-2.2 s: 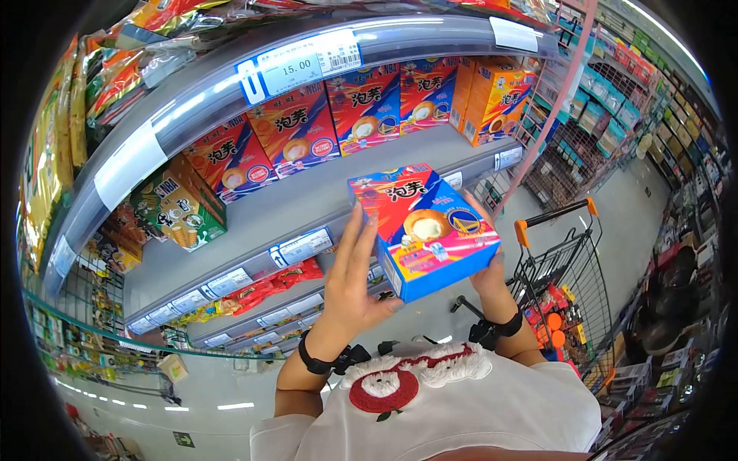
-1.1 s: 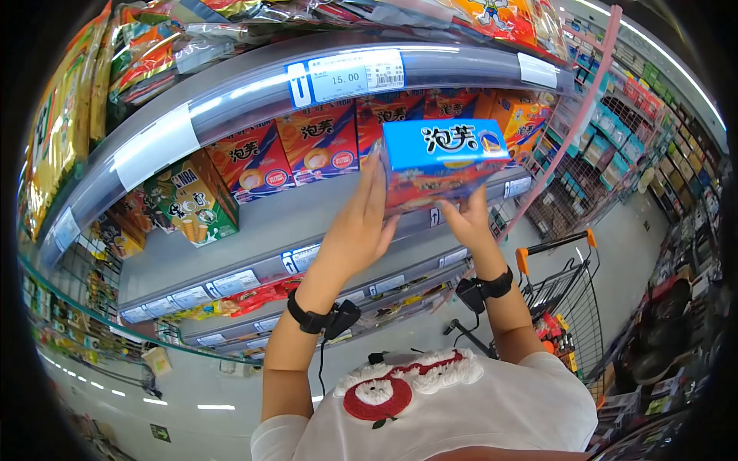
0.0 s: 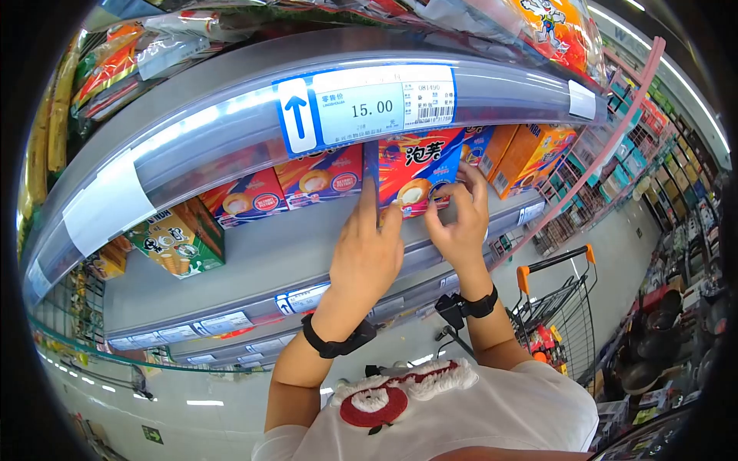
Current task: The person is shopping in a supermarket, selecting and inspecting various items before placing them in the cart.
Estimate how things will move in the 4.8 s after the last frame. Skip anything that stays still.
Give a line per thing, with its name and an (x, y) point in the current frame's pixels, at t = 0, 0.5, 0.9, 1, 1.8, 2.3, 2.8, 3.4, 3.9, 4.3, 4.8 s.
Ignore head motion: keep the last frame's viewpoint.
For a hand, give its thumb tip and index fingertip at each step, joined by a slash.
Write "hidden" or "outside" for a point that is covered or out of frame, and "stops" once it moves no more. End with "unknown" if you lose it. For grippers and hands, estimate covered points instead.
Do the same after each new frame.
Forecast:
blue and red cream puff box: (417, 171) (415, 165) (414, 163) (414, 162) (414, 159) (412, 156) (410, 154) (416, 166) stops
left hand: (389, 232)/(391, 206) (398, 231)/(388, 204) (399, 230)/(388, 203) (399, 230)/(388, 203) (404, 232)/(405, 198) (397, 232)/(394, 186) (399, 233)/(397, 194) (406, 232)/(399, 197) (447, 351)/(461, 337) (439, 434)/(444, 422) (523, 440)/(527, 434)
right hand: (434, 202)/(443, 194) (431, 200)/(439, 193) (430, 199)/(438, 191) (429, 199)/(437, 191) (439, 206)/(455, 194) (449, 209)/(465, 189) (443, 212)/(462, 182) (453, 221)/(474, 198) (450, 369)/(472, 355) (470, 434)/(481, 435) (537, 440)/(539, 437)

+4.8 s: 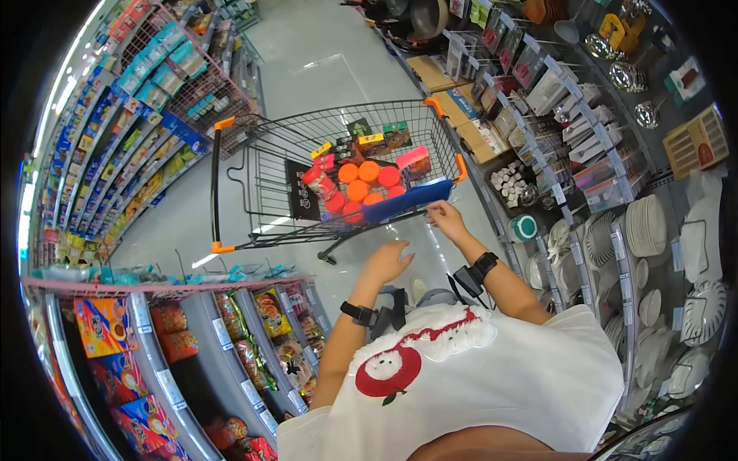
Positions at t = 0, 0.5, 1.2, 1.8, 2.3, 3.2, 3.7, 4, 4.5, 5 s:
pink cream puff box: (414, 161) (414, 161) (409, 164) (391, 146) (351, 290) (355, 451) (292, 419) (267, 407) (254, 379) (230, 419)
left hand: (410, 257)/(406, 244) (379, 172)/(379, 171) (400, 171)/(396, 176) (388, 154)/(378, 151) (360, 286)/(324, 291) (383, 456)/outside (328, 432)/(312, 439) (300, 409)/(281, 420) (262, 395)/(237, 404) (243, 430)/(228, 450)
right hand: (430, 213)/(429, 207) (416, 164)/(421, 160) (422, 153)/(416, 144) (405, 138)/(401, 129) (361, 277)/(332, 277) (356, 433)/(320, 439) (289, 400)/(288, 398) (271, 380)/(251, 381) (242, 353)/(219, 360) (213, 396)/(199, 390)

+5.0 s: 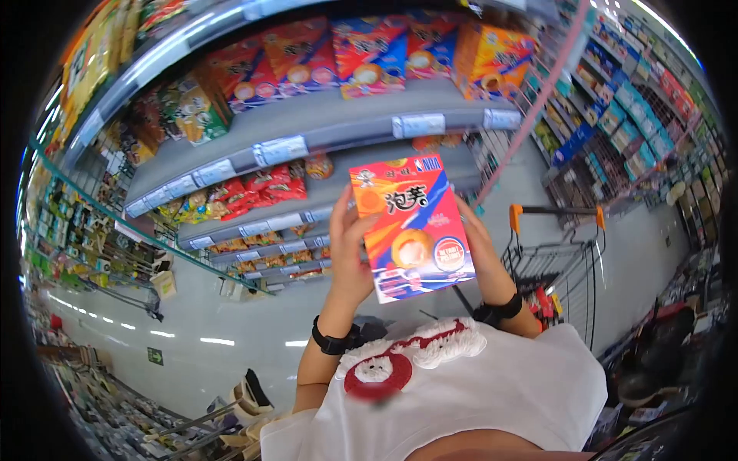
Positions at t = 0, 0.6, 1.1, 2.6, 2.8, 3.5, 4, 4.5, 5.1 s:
pink cream puff box: (412, 227) (288, 108) (248, 84) (235, 84) stops
left hand: (401, 246)/(378, 214) (231, 156)/(222, 125) (220, 117)/(194, 100) (229, 119)/(222, 115) (228, 118)/(222, 115) (230, 119)/(225, 118) stops
right hand: (455, 222)/(445, 190) (295, 153)/(319, 93) (260, 113)/(269, 83) (258, 115)/(265, 103) (257, 115)/(261, 101) (253, 123)/(249, 98) (254, 126)/(261, 106) (259, 121)/(264, 105) (258, 121)/(261, 103)

